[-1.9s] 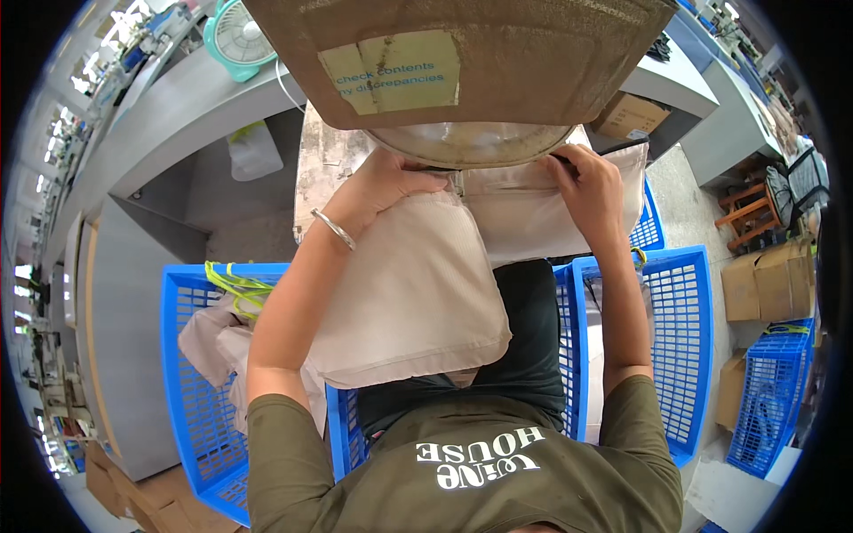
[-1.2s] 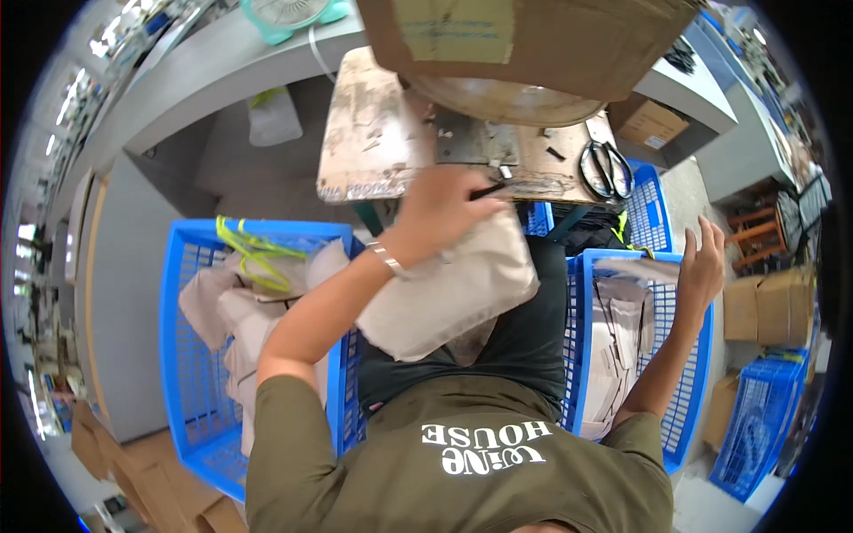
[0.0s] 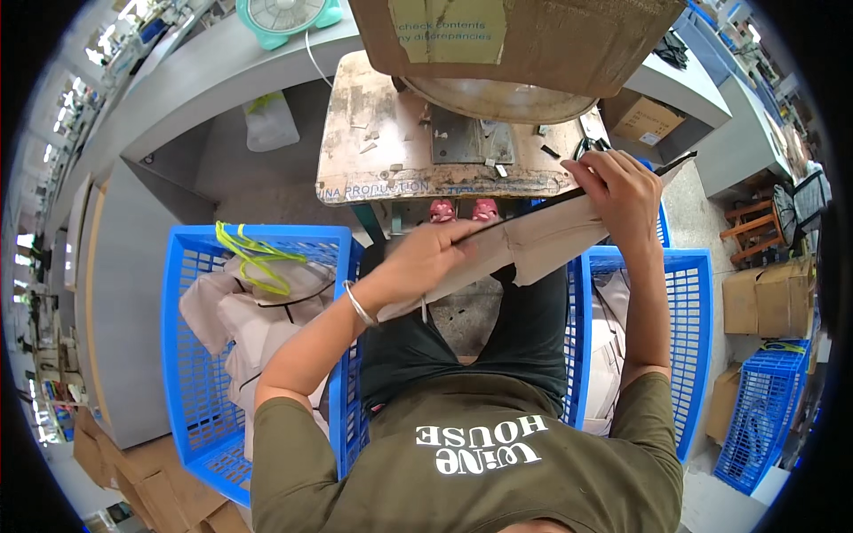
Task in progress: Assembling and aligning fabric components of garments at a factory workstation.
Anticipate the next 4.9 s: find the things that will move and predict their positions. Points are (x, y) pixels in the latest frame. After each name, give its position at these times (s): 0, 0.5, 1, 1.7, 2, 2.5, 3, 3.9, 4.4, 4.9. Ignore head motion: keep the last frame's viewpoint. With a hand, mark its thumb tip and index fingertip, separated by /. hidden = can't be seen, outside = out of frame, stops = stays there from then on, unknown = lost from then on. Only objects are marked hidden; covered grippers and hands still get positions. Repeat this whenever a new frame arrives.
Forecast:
black-handled scissors: (589, 144) (589, 144) (589, 144) (589, 144) (589, 144) (589, 144) (589, 144) (589, 144) (589, 144) (598, 163)
beige fabric panel with black trim: (566, 229) (560, 209) (560, 206) (661, 257) hidden hidden hidden hidden hidden hidden
beige fabric panel with black trim: (446, 273) (418, 250) (417, 242) (439, 271) (481, 287) (601, 247) (560, 214) (562, 202) (656, 285) hidden
beige fabric panel with black trim: hidden hidden hidden hidden (288, 277) (336, 268) (443, 223) (448, 204) (496, 273) (491, 234)
left hand: (469, 250)/(484, 231) (469, 160)/(466, 165) (464, 146)/(463, 148) (468, 188)/(457, 188) (556, 215)/(544, 206) (453, 261)/(453, 214) (470, 166)/(470, 173) (458, 137)/(459, 126) (522, 241)/(515, 243) (502, 193)/(504, 195)
right hand: (571, 166)/(587, 169) (560, 126)/(568, 124) (562, 122)/(574, 126) (685, 208)/(694, 210) (515, 277)/(506, 265) (534, 223)/(541, 213) (558, 157)/(562, 148) (555, 135)/(558, 127) (659, 186)/(669, 176) (602, 187)/(612, 164)

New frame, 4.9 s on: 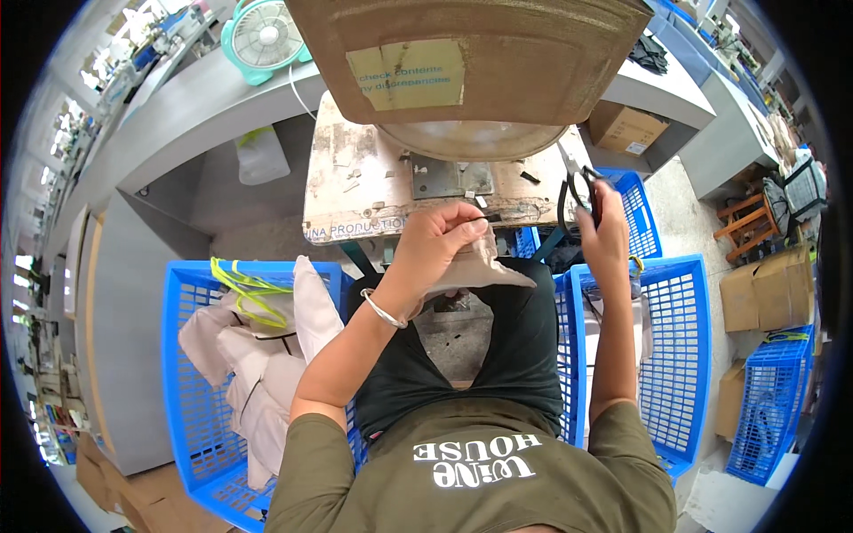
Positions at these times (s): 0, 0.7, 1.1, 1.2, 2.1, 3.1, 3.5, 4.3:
black-handled scissors: (577, 187) (508, 254) (502, 252) (503, 253) (563, 184) (567, 172) stops
beige fabric panel with black trim: (473, 266) (459, 270) (459, 270) (457, 271) (449, 248) (566, 261) (539, 227) (575, 233)
beige fabric panel with black trim: (315, 309) (315, 309) (315, 309) (315, 309) (315, 309) (335, 322) (421, 251) (411, 239)
left hand: (482, 225)/(485, 226) (464, 212)/(470, 207) (468, 217)/(474, 210) (468, 215)/(474, 210) (461, 182)/(460, 183) (463, 303)/(473, 264) (452, 195)/(453, 199) (416, 169)/(424, 173)
right hand: (585, 209)/(595, 184) (494, 289)/(526, 275) (489, 287)/(523, 276) (490, 287)/(523, 279) (572, 184)/(584, 173) (531, 265)/(533, 257) (529, 184)/(536, 179) (577, 176)/(582, 174)

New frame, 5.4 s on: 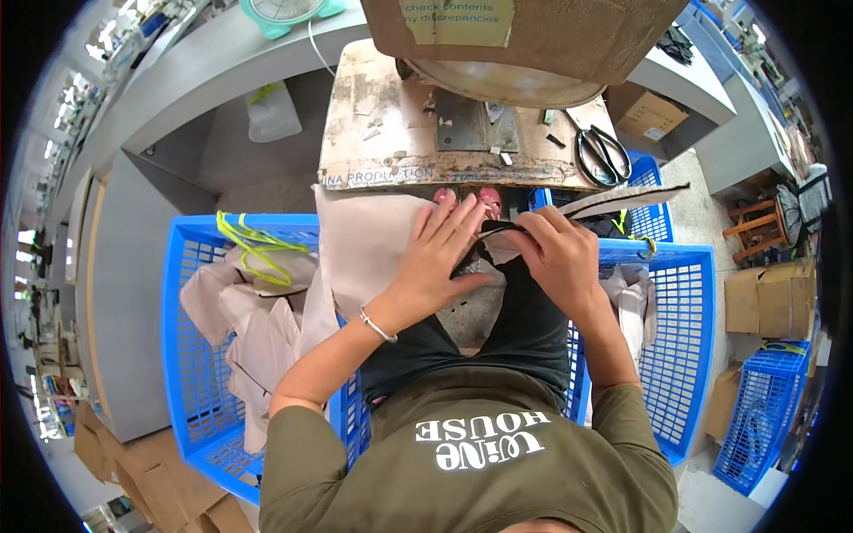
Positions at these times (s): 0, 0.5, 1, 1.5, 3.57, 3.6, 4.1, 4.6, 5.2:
beige fabric panel with black trim: (593, 209) (571, 184) (572, 201) (618, 194) hidden hidden hidden hidden hidden
beige fabric panel with black trim: (371, 247) (444, 216) (441, 213) (448, 222) (529, 319) (533, 330) (655, 284) (549, 249) (557, 187)
beige fabric panel with black trim: hidden hidden hidden hidden (390, 263) (395, 268) (414, 284) (431, 291) (443, 208)
left hand: (482, 263)/(480, 208) (484, 157)/(490, 162) (473, 130)/(481, 132) (450, 141)/(453, 143) (527, 271)/(550, 254) (532, 283)/(554, 268) (547, 319)/(552, 311) (523, 280)/(524, 274) (482, 146)/(486, 149)
right hand: (512, 235)/(521, 227) (545, 150)/(553, 143) (525, 127)/(531, 126) (615, 146)/(625, 148) (552, 328)/(543, 323) (545, 350)/(532, 341) (642, 331)/(633, 278) (552, 296)/(550, 278) (540, 147)/(531, 136)

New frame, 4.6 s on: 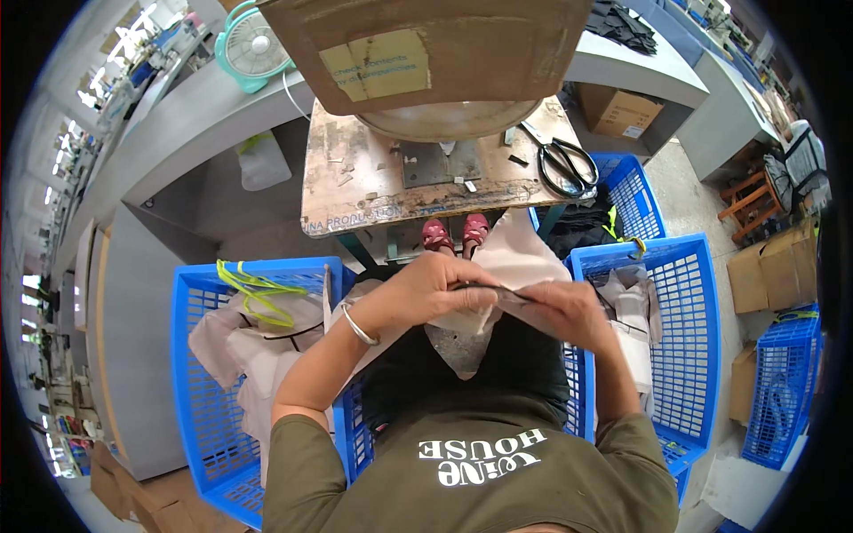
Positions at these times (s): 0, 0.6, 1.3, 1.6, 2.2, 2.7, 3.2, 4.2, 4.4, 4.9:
beige fabric panel with black trim: (520, 266) (523, 206) (521, 202) (531, 200) hidden hidden hidden hidden hidden hidden
beige fabric panel with black trim: (407, 320) (416, 241) (417, 235) (417, 230) (396, 287) (499, 260) (544, 235) (542, 219) (547, 197) hidden
beige fabric panel with black trim: hidden hidden hidden hidden (314, 322) (322, 316) (364, 280) (424, 225) (402, 221) (447, 269)
left hand: (491, 300)/(495, 294) (445, 177)/(451, 179) (438, 162)/(447, 162) (417, 148)/(425, 145) (528, 258)/(528, 252) (431, 319)/(413, 284) (432, 273)/(438, 251) (427, 160)/(432, 163) (374, 145)/(383, 151) (444, 253)/(437, 255)
right hand: (529, 312)/(524, 294) (501, 169)/(492, 159) (495, 159)/(489, 144) (513, 154)/(508, 135) (514, 321)/(499, 299) (473, 284)/(469, 275) (540, 223)/(548, 215) (521, 139)/(530, 140) (560, 119)/(566, 125) (528, 193)/(548, 180)

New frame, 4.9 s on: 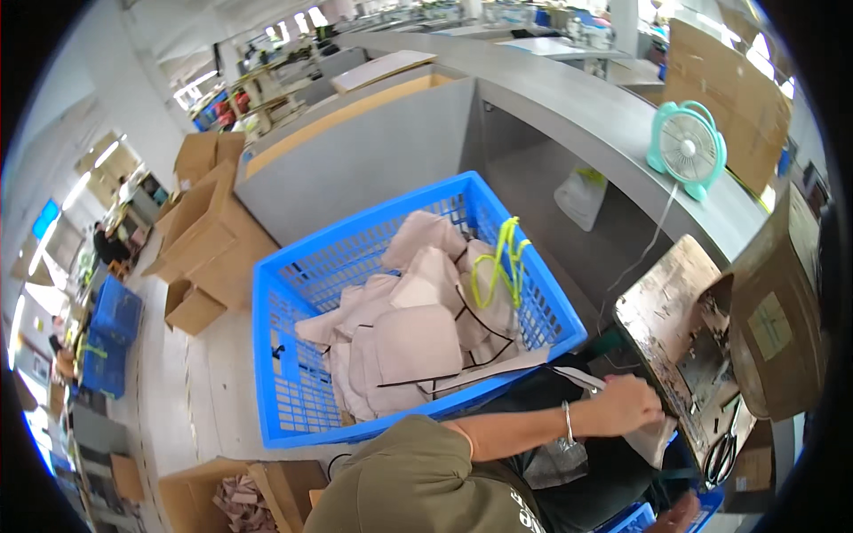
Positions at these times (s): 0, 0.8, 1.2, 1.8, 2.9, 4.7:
beige fabric panel with black trim: (642, 429) (657, 477) (697, 477) (704, 446) outside hidden
beige fabric panel with black trim: (490, 370) (564, 392) (587, 398) (621, 388) (585, 449) (687, 463)
left hand: (655, 421)/(647, 416) (609, 456)/(634, 432) (634, 445)/(671, 420) (691, 375)/(687, 373) (676, 429)/(673, 433) (702, 330)/(698, 334)
right hand: (714, 447)/(722, 452) (673, 487)/(678, 484) (698, 466)/(704, 466) (730, 425)/(731, 427) (714, 495)/(727, 483) (723, 433)/(727, 430)

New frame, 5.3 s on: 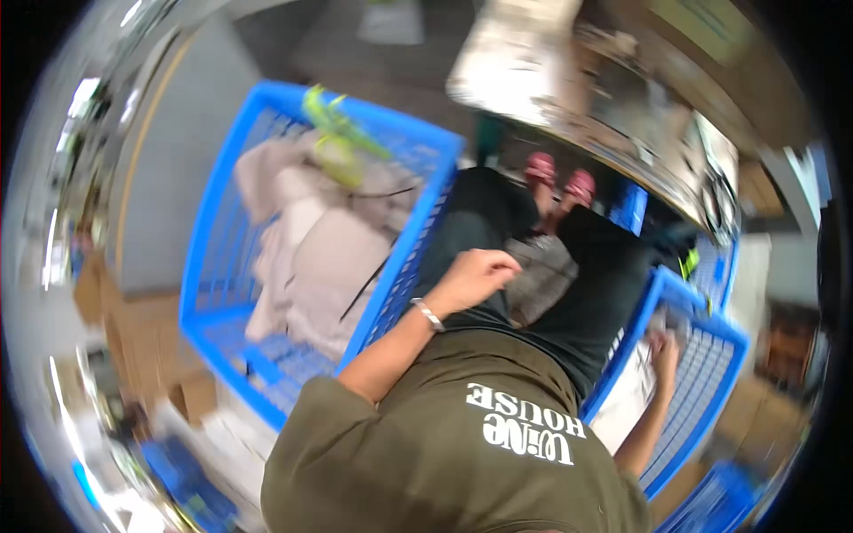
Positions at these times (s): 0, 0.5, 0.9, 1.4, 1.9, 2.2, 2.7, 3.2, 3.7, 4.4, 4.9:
beige fabric panel with black trim: (336, 264) (336, 264) (336, 264) (323, 258) (195, 250) (216, 295) (538, 304) (567, 201) (550, 168) (568, 214) (603, 273)
beige fabric panel with black trim: hidden hidden hidden hidden hidden hidden hidden (417, 73) (417, 73) (424, 100) (411, 126)
left hand: (511, 273)/(515, 270) (384, 243)/(389, 241) (365, 305)/(365, 307) (342, 293)/(347, 294) (190, 277)/(184, 269) (131, 295)/(131, 277) (573, 229)/(585, 204) (615, 145)/(607, 126) (596, 111)/(594, 104) (609, 166)/(603, 156) (473, 201)/(471, 191)
right hand: (655, 338)/(658, 332) (635, 296)/(633, 291) (641, 299)/(645, 293) (643, 294)/(644, 292) (633, 300)/(634, 299) (613, 288)/(613, 278) (641, 243)/(635, 227) (663, 154)/(658, 164) (649, 127)/(643, 141) (620, 219)/(611, 218) (666, 281)/(660, 275)

